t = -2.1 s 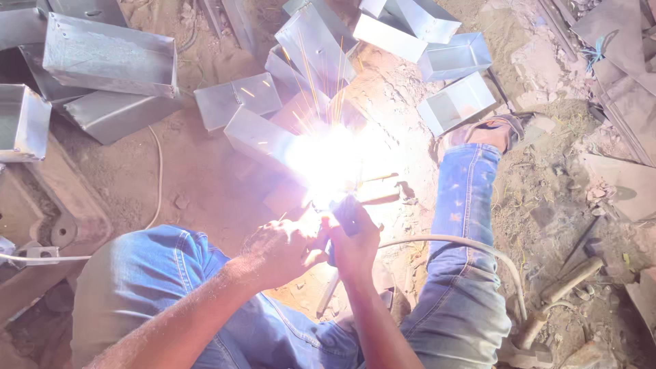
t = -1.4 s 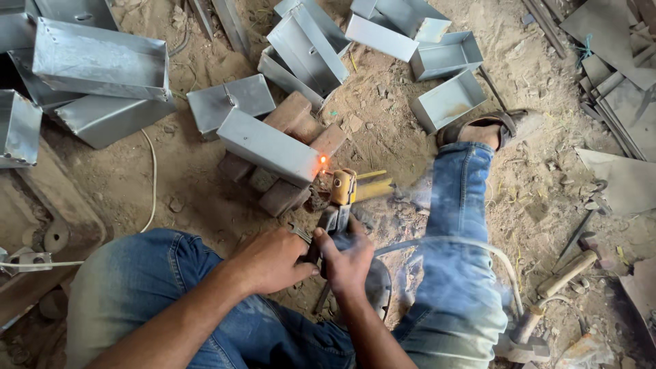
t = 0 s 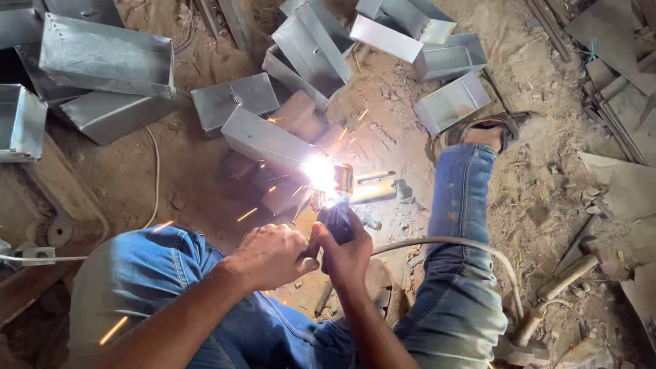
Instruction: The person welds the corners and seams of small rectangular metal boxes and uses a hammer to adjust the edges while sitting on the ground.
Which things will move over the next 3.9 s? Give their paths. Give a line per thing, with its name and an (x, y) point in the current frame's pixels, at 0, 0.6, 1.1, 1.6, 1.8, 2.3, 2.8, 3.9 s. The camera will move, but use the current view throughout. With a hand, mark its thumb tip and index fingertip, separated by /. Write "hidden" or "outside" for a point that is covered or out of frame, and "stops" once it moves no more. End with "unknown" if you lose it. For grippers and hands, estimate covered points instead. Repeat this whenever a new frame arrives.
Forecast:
left hand: (312, 266)/(295, 254) (312, 278)/(294, 266) (312, 280)/(291, 268) (313, 279)/(290, 270) (313, 278)/(289, 270) (311, 280)/(290, 270) (311, 280)/(291, 268) (244, 183)/(248, 141)
right hand: (319, 227)/(328, 212) (317, 235)/(328, 223) (317, 236)/(331, 219) (316, 235)/(332, 217) (317, 235)/(331, 218) (314, 238)/(336, 214) (312, 238)/(334, 214) (318, 233)/(328, 225)

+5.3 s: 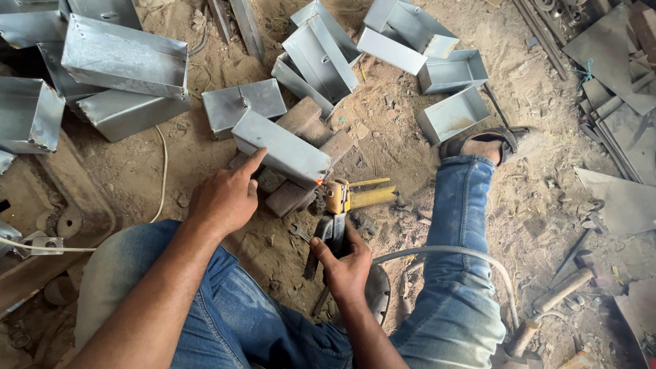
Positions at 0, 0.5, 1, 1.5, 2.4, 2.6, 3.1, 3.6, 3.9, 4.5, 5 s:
rectangular sheet-metal box: (281, 148) (281, 148) (281, 148) (281, 148) (281, 148) (281, 148) (281, 148) (281, 148) (280, 145) (283, 150) (276, 161)
yellow and black welding electrode holder: (334, 219) (333, 219) (343, 220) (335, 218) (368, 221) (360, 218) (337, 221) (333, 225) (385, 213) (371, 217) (375, 215)
left hand: (253, 186)/(260, 146) (252, 186)/(260, 147) (254, 184)/(261, 147) (254, 185)/(261, 146) (252, 175)/(256, 148) (253, 174)/(257, 148) (254, 173)/(257, 148) (251, 169)/(255, 147) (230, 153)/(234, 139) (283, 181)/(282, 129) (260, 179)/(279, 141)
right hand: (315, 243)/(338, 219) (315, 243)/(338, 219) (320, 240)/(331, 230) (315, 241)/(336, 219) (358, 231)/(365, 229) (345, 232)/(354, 219) (320, 243)/(334, 220) (323, 249)/(330, 229) (366, 228)/(372, 217) (356, 227)/(366, 215) (365, 224)/(366, 215)

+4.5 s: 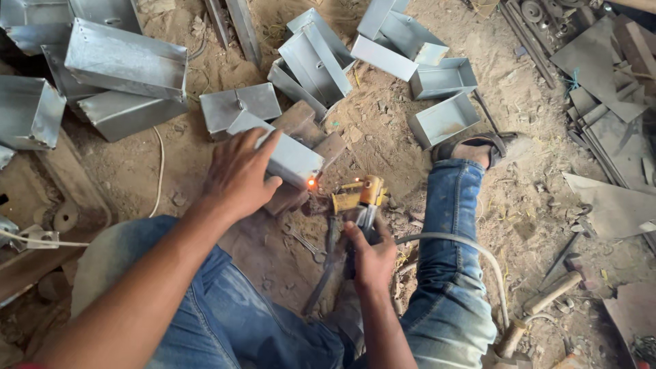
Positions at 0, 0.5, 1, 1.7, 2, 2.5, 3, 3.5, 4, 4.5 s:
rectangular sheet-metal box: (277, 152) (271, 164) (272, 173) (274, 149) (295, 130) (296, 131) (295, 130) (305, 128) (265, 144) (268, 146)
left hand: (277, 182)/(275, 131) (255, 181)/(273, 144) (257, 199)/(261, 185) (278, 179)/(269, 171) (284, 165)/(280, 167) (290, 170)/(279, 175) (293, 172)/(281, 179) (301, 161)/(287, 160) (267, 142)/(265, 137) (272, 152)/(273, 153)

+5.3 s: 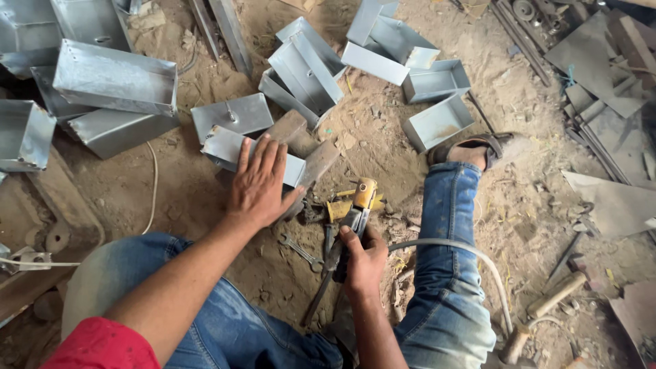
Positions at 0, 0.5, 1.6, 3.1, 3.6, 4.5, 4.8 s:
yellow and black welding electrode holder: (358, 218) (357, 217) (355, 217) (328, 217) (322, 211) stops
right hand: (346, 229)/(346, 225) (344, 227)/(345, 222) (343, 233)/(344, 226) (316, 241)/(330, 218) (306, 231)/(325, 209) (305, 230)/(332, 208) (303, 232)/(331, 210)

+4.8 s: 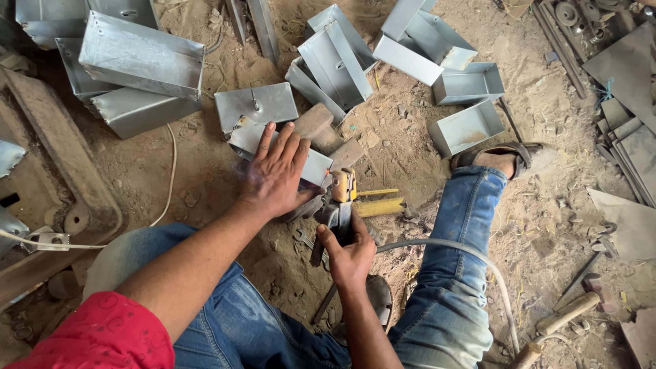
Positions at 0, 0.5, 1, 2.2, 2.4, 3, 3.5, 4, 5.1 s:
yellow and black welding electrode holder: (340, 209) (342, 210) (345, 208) (359, 209) (363, 206) (343, 207) (343, 208) (374, 206) (364, 209)
right hand: (321, 229)/(350, 209) (325, 230)/(353, 209) (329, 227)/(356, 207) (336, 225)/(352, 209) (343, 224)/(358, 208) (326, 227)/(352, 204) (326, 230)/(353, 208) (351, 224)/(359, 213) (346, 229)/(360, 212)

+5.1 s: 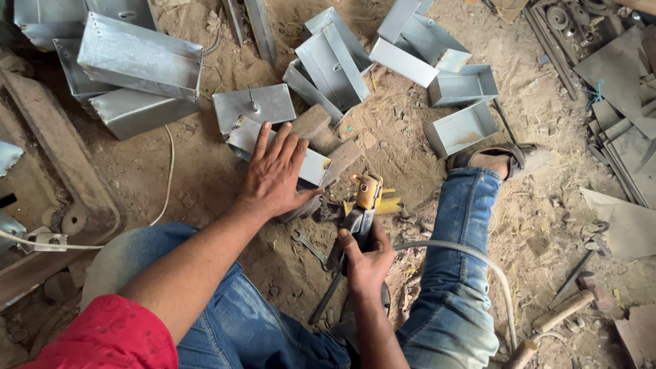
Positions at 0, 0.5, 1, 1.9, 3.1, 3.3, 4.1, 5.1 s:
yellow and black welding electrode holder: (362, 214) (351, 219) (346, 219) (342, 218) (343, 217) (342, 218) hidden (345, 217)
left hand: (320, 195)/(300, 137) (320, 203)/(305, 127) (331, 281)/(314, 263) (326, 273)/(314, 264) (325, 278)/(312, 270) (326, 278)/(312, 270) (329, 274)/(319, 267) (329, 284)/(313, 280)
right hand: (344, 234)/(358, 218) (337, 240)/(349, 221) (331, 241)/(352, 219) (327, 238)/(347, 215) (330, 241)/(350, 218) (329, 242)/(350, 218) (334, 236)/(341, 225) (333, 240)/(350, 217)

